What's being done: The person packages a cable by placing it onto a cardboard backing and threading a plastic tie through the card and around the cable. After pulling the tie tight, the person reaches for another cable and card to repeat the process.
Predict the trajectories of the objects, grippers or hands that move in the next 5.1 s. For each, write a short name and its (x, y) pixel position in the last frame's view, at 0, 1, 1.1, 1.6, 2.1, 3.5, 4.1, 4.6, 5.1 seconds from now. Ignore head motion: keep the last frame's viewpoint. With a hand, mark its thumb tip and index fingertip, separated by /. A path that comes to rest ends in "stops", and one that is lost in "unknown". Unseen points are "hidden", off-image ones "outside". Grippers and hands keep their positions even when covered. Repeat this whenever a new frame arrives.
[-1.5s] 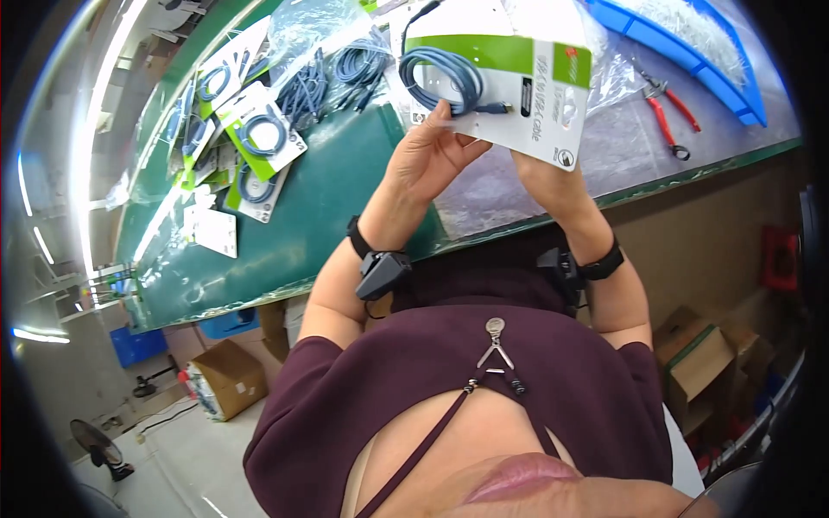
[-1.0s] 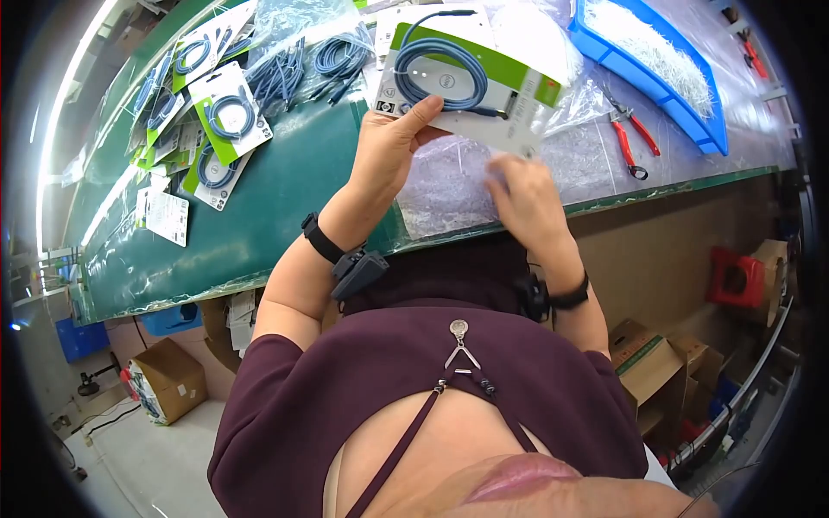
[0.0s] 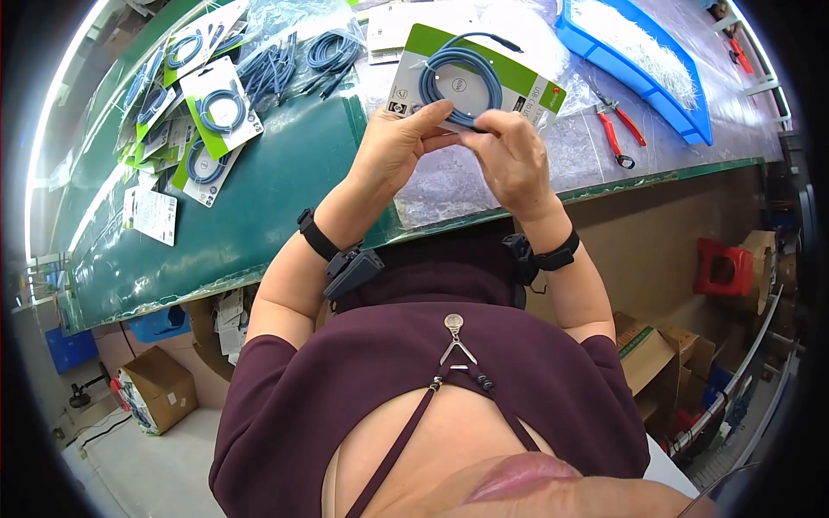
green and white backing card: (475, 85) (505, 157) (505, 158) (509, 160) (513, 161) (459, 67) (457, 66) (464, 70) (466, 74)
coiled blue USB cable: (460, 88) (576, 185) (575, 191) (580, 203) (581, 207) (453, 73) (453, 75) (460, 79) (462, 82)
left hand: (446, 102)/(452, 100) (475, 170)/(499, 141) (473, 171)/(501, 144) (472, 168)/(511, 150) (472, 166)/(509, 146) (442, 94)/(443, 80) (443, 94)/(443, 78) unknown
right hand: (470, 144)/(471, 139) (481, 178)/(480, 156) (477, 174)/(478, 144) (482, 182)/(480, 153) (483, 192)/(475, 149) (484, 105)/(482, 95) unknown

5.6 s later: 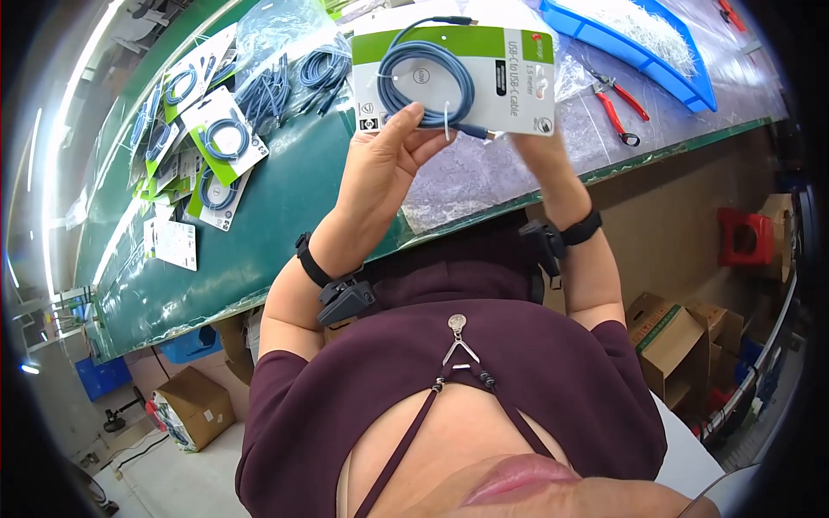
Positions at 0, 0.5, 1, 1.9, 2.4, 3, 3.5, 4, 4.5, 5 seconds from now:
green and white backing card: (453, 80) (463, 81) (482, 89) (457, 117) (449, 102) (445, 109) (444, 106) (445, 120) (434, 128) (364, 105)
coiled blue USB cable: (426, 84) (426, 88) (446, 92) (451, 134) (463, 121) (452, 125) (464, 120) (470, 126) (459, 128) (374, 99)
white plastic zip tie: (447, 120) (445, 119) (458, 124) (487, 134) hidden hidden hidden (469, 101) (451, 102) (356, 80)
left hand: (410, 105)/(427, 103) (419, 111)/(437, 108) (410, 107)/(447, 107) (388, 109)/(407, 100) (428, 128)/(439, 125) (434, 133)/(439, 135) (438, 136)/(440, 123) (429, 135)/(429, 121) (427, 147)/(421, 128) (345, 127)/(344, 112)
right hand: (495, 98)/(497, 73) (464, 127)/(461, 104) (477, 117)/(479, 96) (508, 85)/(486, 106) (456, 144)/(467, 83) (456, 144)/(458, 105) (456, 144)/(461, 123) (474, 156)/(465, 138) (453, 160)/(450, 146) (508, 83)/(503, 73)

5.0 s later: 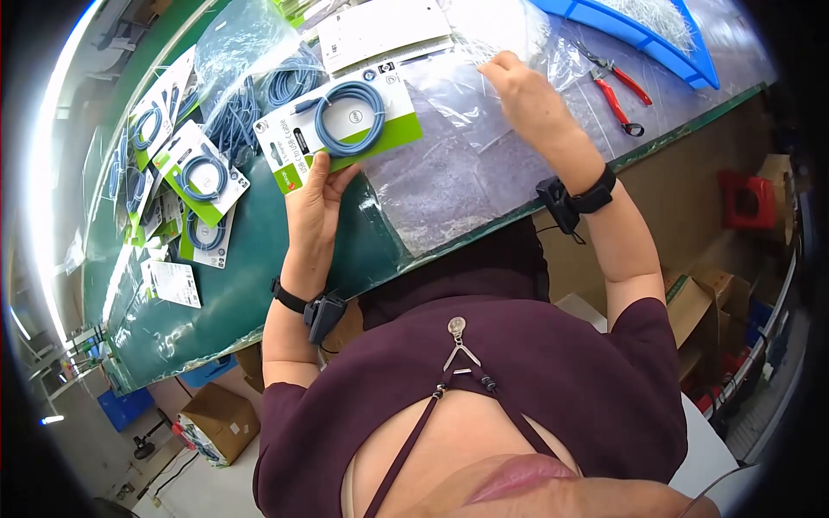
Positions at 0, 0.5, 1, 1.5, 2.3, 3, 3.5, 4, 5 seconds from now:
green and white backing card: (339, 127) (348, 131) (346, 104) (366, 63) (314, 73) (324, 65) (340, 60) (345, 72) (353, 67)
coiled blue USB cable: (350, 118) (363, 127) (349, 100) (342, 59) hidden hidden (330, 75) (338, 79) (338, 76)
white plastic zip tie: (326, 100) (342, 106) (324, 82) (348, 19) hidden hidden hidden (341, 44) (338, 50)
white plastic zip tie: hidden hidden (446, 78) (411, 106) (356, 124) (358, 126) (350, 126) (367, 119) (360, 140)
left hand: (322, 155)/(319, 136) (330, 159)/(330, 139) (319, 141)/(327, 124) (318, 109)/(347, 94) (325, 118)/(341, 100) (335, 117)/(349, 97) (327, 116)/(353, 95) (329, 119)/(354, 109) (332, 124)/(361, 112)
right hand: (498, 81)/(490, 71) (476, 78)/(467, 75) (461, 75)/(457, 70) (435, 103)/(433, 95) (401, 123)/(391, 112) (394, 123)/(392, 113) (397, 108)/(389, 101) (401, 110)/(393, 108) (392, 128)/(381, 123)

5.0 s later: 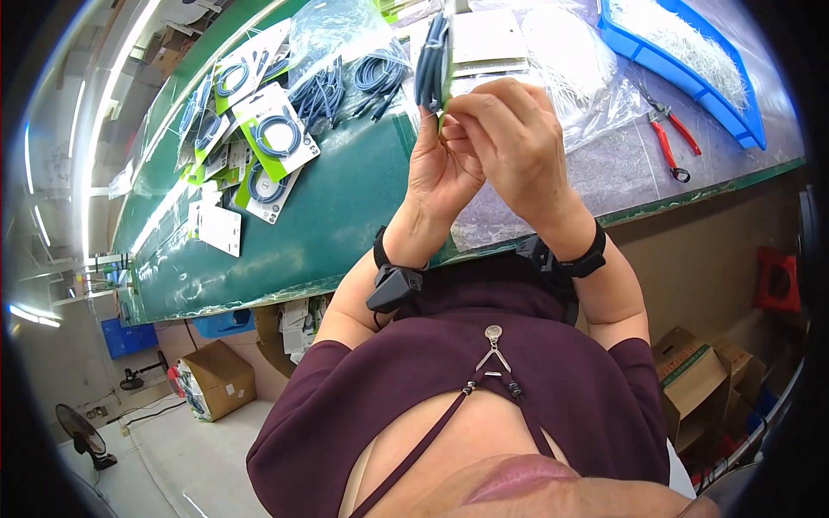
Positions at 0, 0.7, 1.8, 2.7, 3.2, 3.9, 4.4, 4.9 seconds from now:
green and white backing card: (444, 62) (455, 73) (467, 98) (466, 81) (467, 97) (522, 159) (523, 164) (522, 174)
coiled blue USB cable: (430, 67) (475, 64) (492, 89) (497, 75) (503, 99) hidden hidden hidden
white plastic zip tie: (434, 45) (444, 41) (471, 61) (460, 49) (476, 70) (515, 85) (553, 103) (560, 112)
white plastic zip tie: (442, 119) (474, 124) hidden (503, 132) (498, 138) hidden hidden hidden
left hand: (416, 107)/(444, 101) (432, 102)/(445, 86) (461, 122)/(465, 102) (463, 123)/(467, 103) (475, 141)/(466, 113) (496, 173)/(491, 144) (487, 167)/(482, 129) (478, 176)/(478, 130)
right hand: (470, 116)/(462, 108) (518, 132)/(518, 109) (510, 121)/(493, 72) (512, 145)/(511, 141) (519, 144)/(517, 147) (530, 162)/(530, 135) (523, 169)/(513, 152) (533, 185)/(514, 172)

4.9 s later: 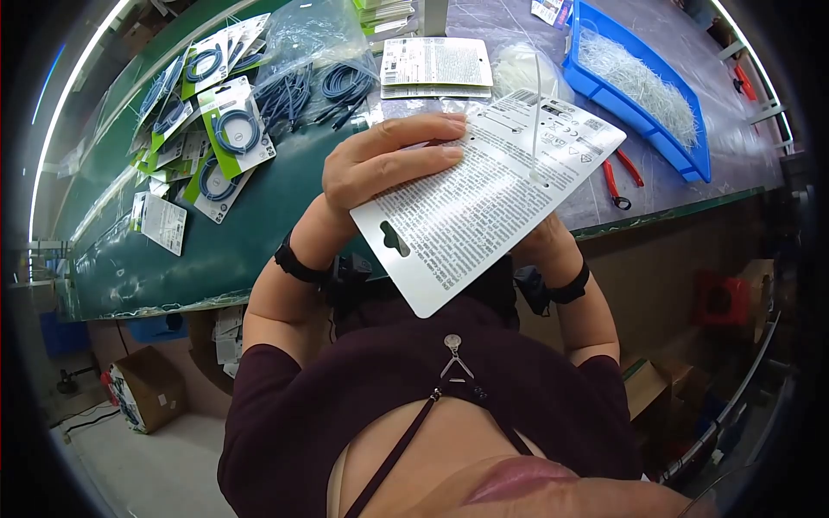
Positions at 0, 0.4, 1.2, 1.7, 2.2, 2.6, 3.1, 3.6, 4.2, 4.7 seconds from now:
green and white backing card: (486, 192) (477, 191) (432, 102) (433, 121) (447, 167) (488, 205) (487, 198) (458, 139) (446, 142) (433, 139)
coiled blue USB cable: hidden hidden (465, 108) (474, 120) (485, 156) (484, 153) (483, 148) (482, 144) (465, 142) (454, 140)
white plastic zip tie: (535, 140) (525, 128) (439, 76) (467, 102) (500, 146) (505, 144) (503, 142) (469, 103) (447, 107) (444, 111)
white plastic zip tie: hidden hidden (470, 139) (458, 141) hidden hidden hidden (465, 181) (453, 174) hidden
left hand: (452, 189)/(463, 147) (447, 192)/(457, 151) (416, 139)/(415, 112) (421, 153)/(417, 128) (434, 171)/(430, 150) (451, 206)/(453, 177) (445, 195)/(449, 171) (420, 165)/(428, 145) (416, 168)/(430, 151) (447, 173)/(450, 152)
right hand: (489, 203)/(474, 190) (482, 209)/(484, 209) (483, 145)/(488, 139) (476, 149)/(480, 143) (475, 163)/(482, 157) (486, 185)/(496, 168) (477, 187)/(495, 167) (486, 163)/(506, 134) (480, 161)/(495, 127) (459, 179)/(462, 169)

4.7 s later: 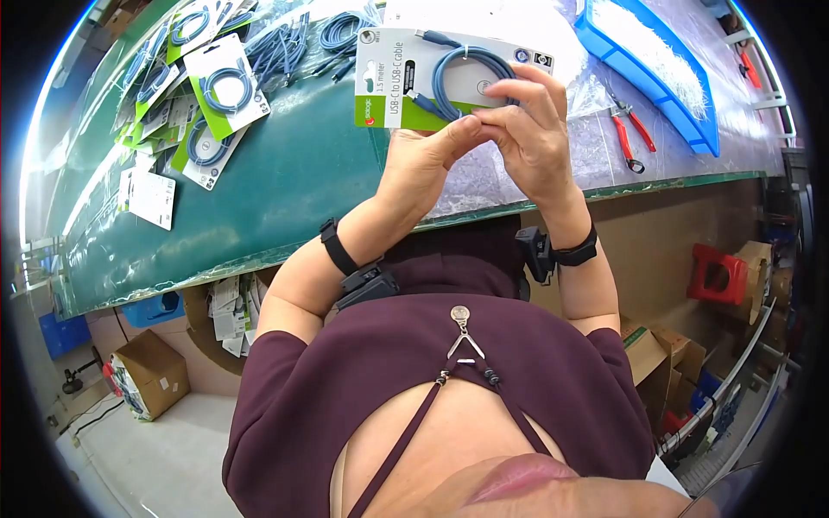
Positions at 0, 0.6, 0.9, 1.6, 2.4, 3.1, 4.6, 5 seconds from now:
green and white backing card: (453, 82) (448, 108) (448, 106) (448, 111) (476, 137) (454, 115) (452, 151) (474, 168)
coiled blue USB cable: (477, 84) (472, 115) (479, 128) (479, 134) (491, 163) (472, 148) (462, 158) (470, 175)
white plastic zip tie: (465, 53) (464, 81) (489, 96) (492, 106) (509, 132) (487, 120) hidden (465, 147)
white plastic zip tie: hidden hidden hidden hidden (456, 176) (440, 158) hidden hidden
left hand: (469, 119)/(470, 98) (458, 134)/(456, 117) (449, 144)/(447, 127) (453, 144)/(451, 126) (453, 155)/(463, 139) (437, 145)/(443, 128) (461, 137)/(469, 128) (458, 154)/(476, 131)
right hand: (482, 126)/(487, 114) (497, 152)/(499, 142) (499, 169)/(496, 151) (473, 161)/(503, 111) (477, 160)/(468, 132) (522, 128)/(516, 94) (484, 143)/(492, 136) (504, 147)/(496, 133)

